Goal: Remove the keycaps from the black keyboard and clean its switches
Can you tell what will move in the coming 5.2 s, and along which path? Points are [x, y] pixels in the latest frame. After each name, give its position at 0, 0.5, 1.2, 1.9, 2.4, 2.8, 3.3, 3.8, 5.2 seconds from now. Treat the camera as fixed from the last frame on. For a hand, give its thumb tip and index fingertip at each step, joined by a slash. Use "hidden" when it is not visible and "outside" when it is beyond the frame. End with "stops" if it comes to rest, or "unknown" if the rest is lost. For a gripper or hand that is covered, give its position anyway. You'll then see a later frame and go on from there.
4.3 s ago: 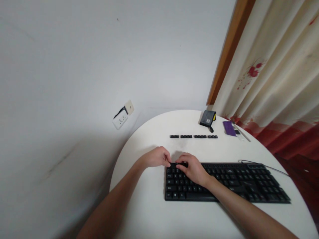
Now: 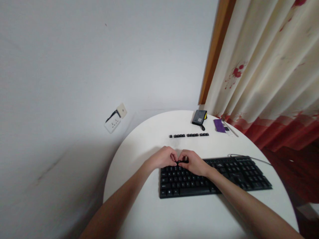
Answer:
black keycap: [170, 136] [170, 136] [170, 136] [170, 136] [170, 136] [171, 138] [178, 153] hidden hidden
black keycap: [175, 136] [175, 136] [175, 136] [175, 136] [175, 136] [174, 138] [183, 153] [188, 161] [187, 162]
left hand: [176, 166]/[178, 164] [177, 164]/[177, 163] [177, 165]/[175, 163] [170, 144]/[168, 143] [175, 139]/[174, 133] [175, 140]/[176, 139] [187, 155]/[187, 153] [186, 162]/[187, 160] [185, 162]/[185, 164]
right hand: [180, 165]/[179, 163] [179, 164]/[179, 165] [178, 164]/[179, 164] [179, 158]/[181, 163] [179, 157]/[181, 162] [181, 154]/[181, 157] [185, 154]/[185, 153] [191, 160]/[188, 162] [189, 162]/[189, 163]

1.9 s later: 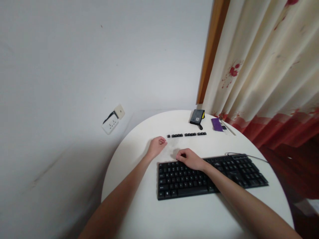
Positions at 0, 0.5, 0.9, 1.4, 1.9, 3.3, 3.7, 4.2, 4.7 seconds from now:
black keyboard: [210, 176] [210, 176] [210, 176] [210, 176] [210, 176] [210, 176] [210, 176] [208, 175] [199, 173]
black keycap: [168, 136] [168, 136] [169, 138] [175, 153] hidden hidden hidden hidden hidden
black keycap: [173, 136] [173, 136] [172, 138] [180, 152] [186, 160] [185, 161] hidden hidden hidden
left hand: [168, 143]/[166, 142] [172, 139]/[172, 132] [173, 140]/[174, 138] [184, 155]/[184, 152] [183, 162]/[185, 159] [182, 161]/[182, 163] [187, 164]/[188, 162] [188, 196]/[191, 160] [180, 149]/[178, 139]
right hand: [177, 157]/[179, 162] [177, 156]/[179, 161] [179, 154]/[179, 156] [182, 154]/[183, 152] [188, 159]/[186, 161] [187, 162]/[187, 162] [186, 161]/[187, 161] [197, 146]/[198, 153] [195, 151]/[195, 156]

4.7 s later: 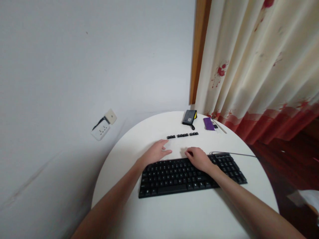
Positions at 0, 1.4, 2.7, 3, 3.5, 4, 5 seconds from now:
black keycap: [168, 137] [167, 157] [170, 161] [169, 159] [169, 159] hidden hidden
black keycap: [171, 137] [179, 157] [178, 160] [178, 160] [178, 161] hidden hidden
left hand: [171, 151]/[170, 141] [176, 159]/[177, 159] [176, 162]/[177, 162] [176, 161]/[176, 163] [176, 161]/[176, 163] [175, 159]/[176, 161] [173, 145]/[171, 137]
right hand: [186, 153]/[187, 157] [180, 156]/[178, 158] [178, 160]/[180, 162] [178, 159]/[180, 161] [179, 160]/[180, 162] [178, 160]/[180, 165] [182, 154]/[182, 160]

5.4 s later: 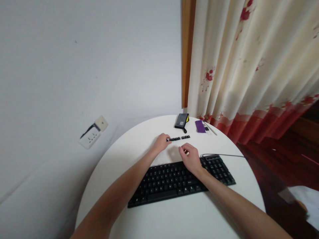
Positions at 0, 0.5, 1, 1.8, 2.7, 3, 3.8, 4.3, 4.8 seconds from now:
black keycap: [168, 139] [170, 150] hidden hidden hidden hidden hidden hidden hidden
black keycap: [171, 139] [174, 150] [178, 159] [177, 163] hidden hidden hidden hidden hidden
black keycap: [173, 139] [173, 139] [173, 139] [173, 139] [173, 139] [173, 139] [173, 139] [174, 142] [177, 153]
black keycap: [176, 139] [176, 139] [176, 139] [176, 139] [176, 139] [176, 139] [176, 139] [177, 142] [184, 153]
left hand: [171, 142]/[171, 138] [174, 153]/[175, 150] [175, 166]/[176, 161] [175, 165]/[177, 166] [176, 163]/[176, 164] [176, 163]/[176, 165] [174, 143]/[173, 137] [177, 144]/[177, 142] [184, 156]/[186, 154]
right hand: [181, 148]/[182, 155] [176, 153]/[175, 150] [178, 158]/[176, 161] [180, 163]/[180, 164] [178, 162]/[179, 162] [178, 162]/[179, 164] [180, 156]/[182, 160] [186, 148]/[185, 148] [186, 156]/[185, 156]

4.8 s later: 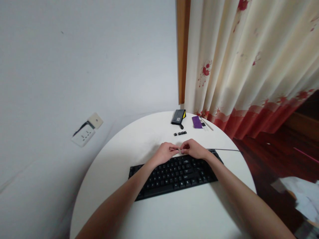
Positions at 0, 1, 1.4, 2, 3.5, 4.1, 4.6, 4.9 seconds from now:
black keycap: [172, 149] [174, 155] [174, 158] hidden hidden hidden hidden hidden
black keycap: [180, 149] [180, 156] [180, 158] hidden hidden hidden hidden hidden
black keycap: [179, 133] [179, 133] [179, 133] [179, 133] [182, 137] [189, 151] [188, 154] [189, 155]
left hand: [180, 153]/[182, 150] [180, 157]/[181, 159] [180, 160]/[182, 161] [179, 162]/[179, 164] [183, 140]/[183, 138] [187, 155]/[189, 152] [189, 156]/[189, 153] [188, 158]/[190, 155]
right hand: [182, 152]/[181, 153] [183, 157]/[181, 158] [182, 159]/[181, 159] [182, 158]/[183, 157] [189, 139]/[189, 139] [190, 152]/[188, 153] [191, 154]/[189, 155] [192, 155]/[189, 156]

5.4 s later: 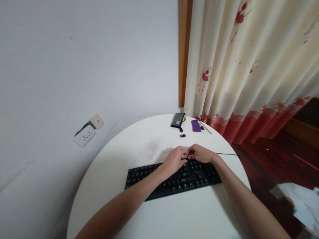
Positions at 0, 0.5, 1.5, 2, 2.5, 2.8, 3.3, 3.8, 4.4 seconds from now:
black keycap: [181, 135] [181, 135] [184, 140] [192, 156] hidden hidden hidden hidden hidden
black keycap: [184, 135] [184, 135] [189, 139] [196, 155] [197, 157] [196, 157] hidden hidden hidden
left hand: [187, 161]/[189, 158] [189, 166]/[188, 165] [185, 140]/[185, 141] [193, 156]/[193, 157] [195, 159]/[194, 161] [193, 159]/[195, 162] [191, 162]/[196, 162] [194, 157]/[195, 159] [194, 158]/[195, 161]
right hand: [189, 157]/[188, 159] [188, 161]/[188, 160] [189, 139]/[189, 140] [197, 156]/[197, 157] [199, 157]/[198, 160] [198, 157]/[197, 160] [201, 161]/[197, 161] stops

